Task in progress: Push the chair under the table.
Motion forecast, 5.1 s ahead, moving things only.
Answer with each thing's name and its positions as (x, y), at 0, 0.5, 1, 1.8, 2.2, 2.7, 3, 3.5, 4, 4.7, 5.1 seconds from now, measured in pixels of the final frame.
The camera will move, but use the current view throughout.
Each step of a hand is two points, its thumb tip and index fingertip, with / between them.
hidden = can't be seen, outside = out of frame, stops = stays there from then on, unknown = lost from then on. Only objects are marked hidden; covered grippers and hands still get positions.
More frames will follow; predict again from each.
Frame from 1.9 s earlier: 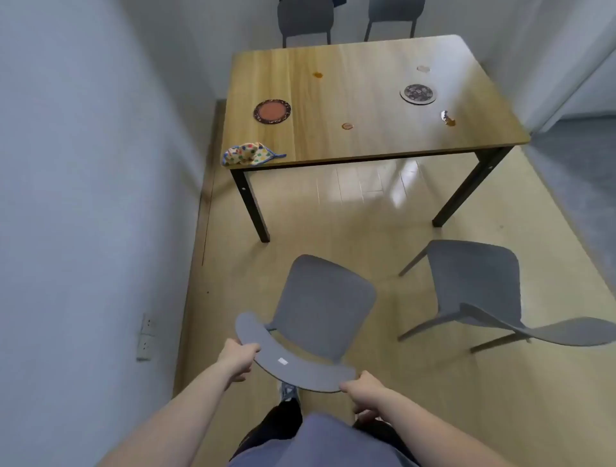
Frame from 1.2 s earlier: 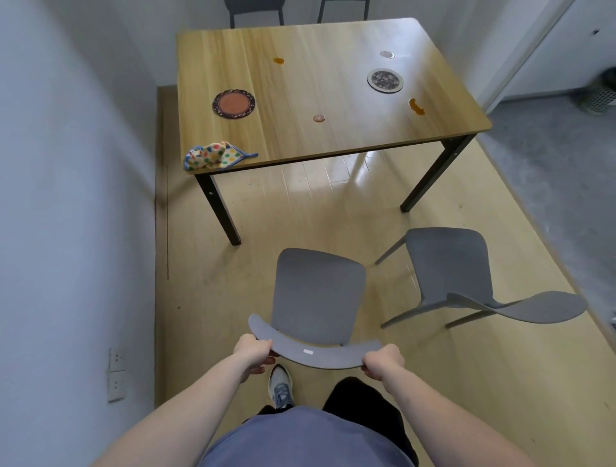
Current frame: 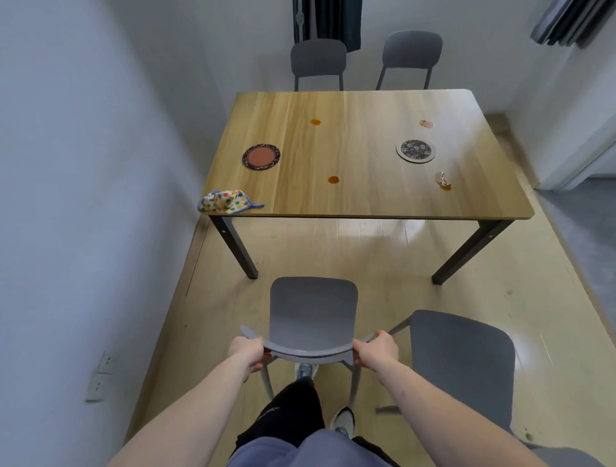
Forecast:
gray plastic chair with white sticker: (312, 330) (312, 295) (311, 270) (305, 254) (300, 259) (300, 256) (296, 253) (299, 242) stops
left hand: (258, 343)/(259, 343) (272, 269)/(275, 272) (278, 237)/(282, 239) (265, 234)/(263, 235) (261, 238)/(260, 238) (264, 236)/(262, 233) (261, 233)/(259, 228) (258, 232)/(257, 233) (272, 259)/(274, 254) (314, 346)/(312, 333) (326, 407)/(325, 391)
right hand: (350, 340)/(375, 332) (355, 270)/(354, 279) (345, 240)/(345, 236) (338, 234)/(342, 234) (329, 235)/(332, 235) (329, 233)/(332, 231) (323, 234)/(325, 227) (323, 234)/(331, 231) (320, 259)/(322, 247) (365, 335)/(361, 316) (406, 386)/(404, 361)

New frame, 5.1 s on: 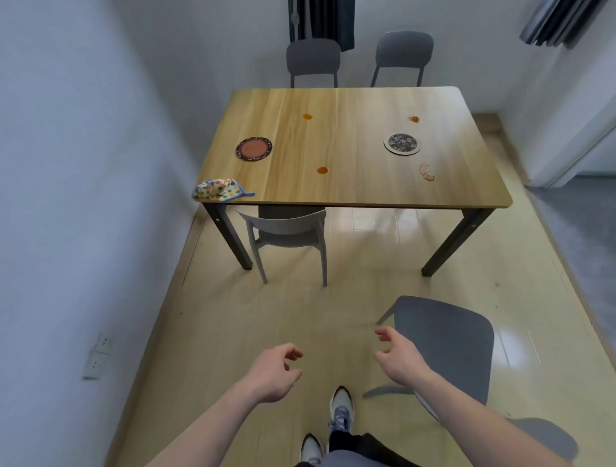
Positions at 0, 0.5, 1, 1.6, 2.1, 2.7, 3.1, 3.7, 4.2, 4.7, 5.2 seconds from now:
gray plastic chair: (450, 361) (450, 361) (437, 372) (435, 366) (430, 328) (435, 299) (452, 295) (451, 278) (419, 249) (410, 238) (411, 242)
left hand: (301, 367)/(302, 354) (349, 446)/(345, 425) (447, 431)/(419, 418) (455, 416)/(444, 412) (436, 348)/(431, 350) (433, 272)/(429, 275) (459, 254)/(453, 257) (442, 242)/(440, 247) (404, 229)/(401, 232) (388, 221)/(383, 222) (382, 230)/(384, 226)
right hand: (376, 351)/(377, 330) (441, 417)/(442, 393) (573, 454)/(567, 436) (573, 443)/(569, 440) (536, 335)/(542, 340) (522, 266)/(524, 272) (549, 264)/(541, 269) (532, 238)/(529, 244) (490, 224)/(484, 227) (465, 221)/(462, 225) (458, 231)/(456, 236)

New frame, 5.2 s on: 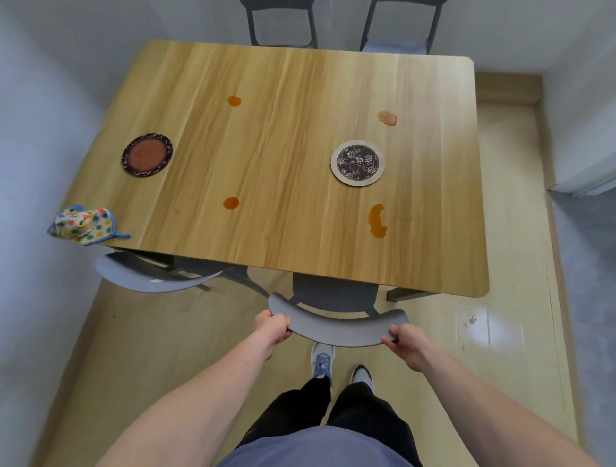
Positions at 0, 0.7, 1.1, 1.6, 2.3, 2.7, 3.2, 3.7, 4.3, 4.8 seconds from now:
gray plastic chair: (336, 320) (331, 304) stops
left hand: (283, 322)/(285, 317) (283, 300)/(280, 299) (285, 310)/(282, 311) (332, 321)/(329, 315) (534, 297)/(524, 281) (530, 226)/(519, 216) (571, 102)/(558, 96) (566, 31)/(555, 27) outside outside
right hand: (391, 332)/(393, 330) (387, 308)/(391, 305) (390, 324)/(400, 314) (418, 314)/(419, 297) (608, 282)/(588, 257) outside/(612, 178) outside outside outside outside

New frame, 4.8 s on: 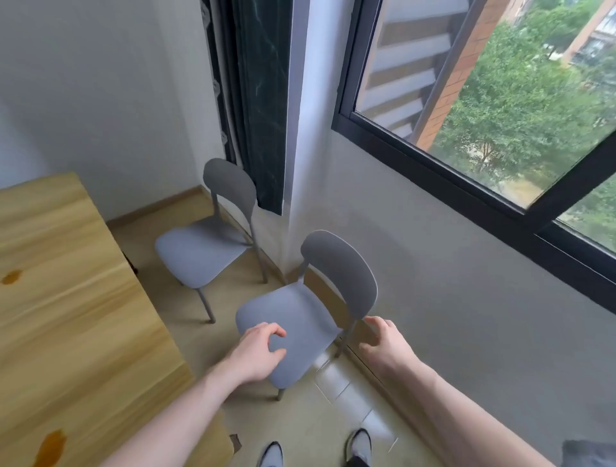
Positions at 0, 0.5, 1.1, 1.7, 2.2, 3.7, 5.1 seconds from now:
gray plastic chair: (303, 313) (303, 313) (313, 298) (282, 318) (261, 325) (209, 329) (190, 332)
left hand: (283, 349)/(285, 337) (295, 322)/(291, 313) (329, 326)/(320, 323) (316, 329)/(331, 338) (296, 348)/(297, 339) (233, 362)/(229, 360) (236, 372)/(238, 373)
right hand: (365, 344)/(365, 322) (370, 285)/(366, 264) (365, 285)/(366, 284) (312, 303)/(314, 307) (278, 287)/(276, 289) (217, 306)/(207, 307) (214, 311)/(208, 312)

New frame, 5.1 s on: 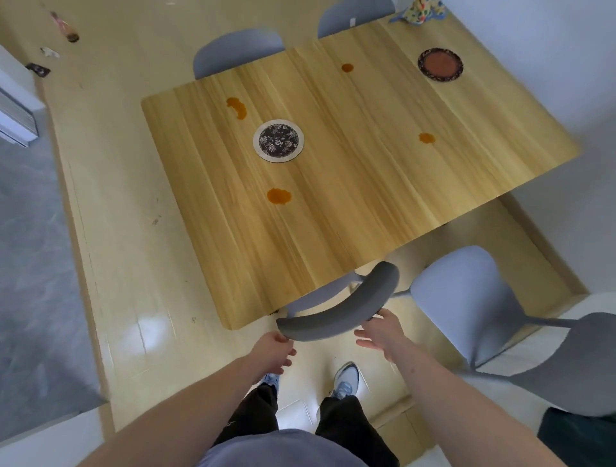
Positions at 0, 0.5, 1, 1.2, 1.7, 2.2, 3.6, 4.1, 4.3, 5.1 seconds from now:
gray plastic chair: (501, 327) (501, 327) (501, 327) (501, 327) (501, 327) (507, 323) (482, 270) (474, 251) (476, 247) (492, 231)
left hand: (290, 342)/(289, 345) (350, 344)/(352, 348) (465, 341)/(469, 350) (489, 335)/(494, 346) (506, 297)/(514, 304) (517, 294)/(517, 299) (517, 289)/(514, 307) (479, 257)/(485, 265) (473, 247)/(480, 253) (479, 238)/(480, 241)
right hand: (362, 323)/(365, 314) (423, 359)/(422, 340) (554, 385)/(550, 352) (576, 379)/(578, 351) (610, 384)/outside (608, 390)/outside (559, 282)/(547, 287) (547, 245)/(542, 245) (545, 236)/(541, 233) (538, 225)/(536, 223)

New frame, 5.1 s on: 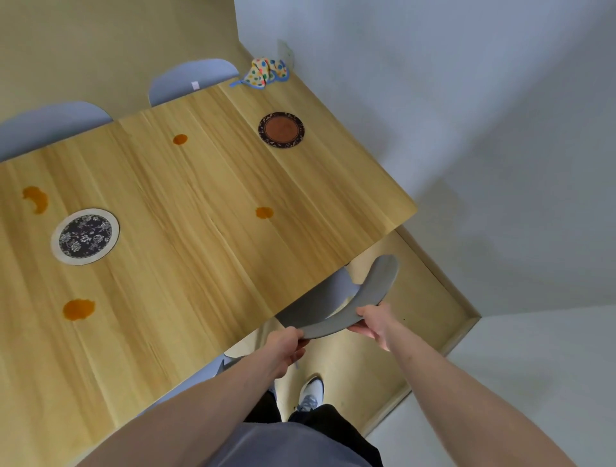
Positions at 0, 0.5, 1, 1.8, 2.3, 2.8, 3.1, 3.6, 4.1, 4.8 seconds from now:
gray plastic chair: (200, 377) (200, 377) (200, 377) (200, 377) (200, 377) (200, 377) (165, 432) (139, 462) outside (131, 451)
gray plastic chair: (342, 303) (338, 305) (340, 297) (326, 305) stops
left hand: (300, 336)/(303, 337) (292, 336)/(293, 336) (297, 327)/(294, 328) (235, 386)/(238, 365) (214, 393)/(231, 387) (194, 432)/(220, 413) outside/(170, 465) outside outside outside
right hand: (357, 313)/(362, 306) (348, 315)/(350, 310) (348, 304)/(350, 297) (330, 338)/(336, 328) (309, 364)/(319, 347) (291, 448)/(302, 424) outside outside outside outside

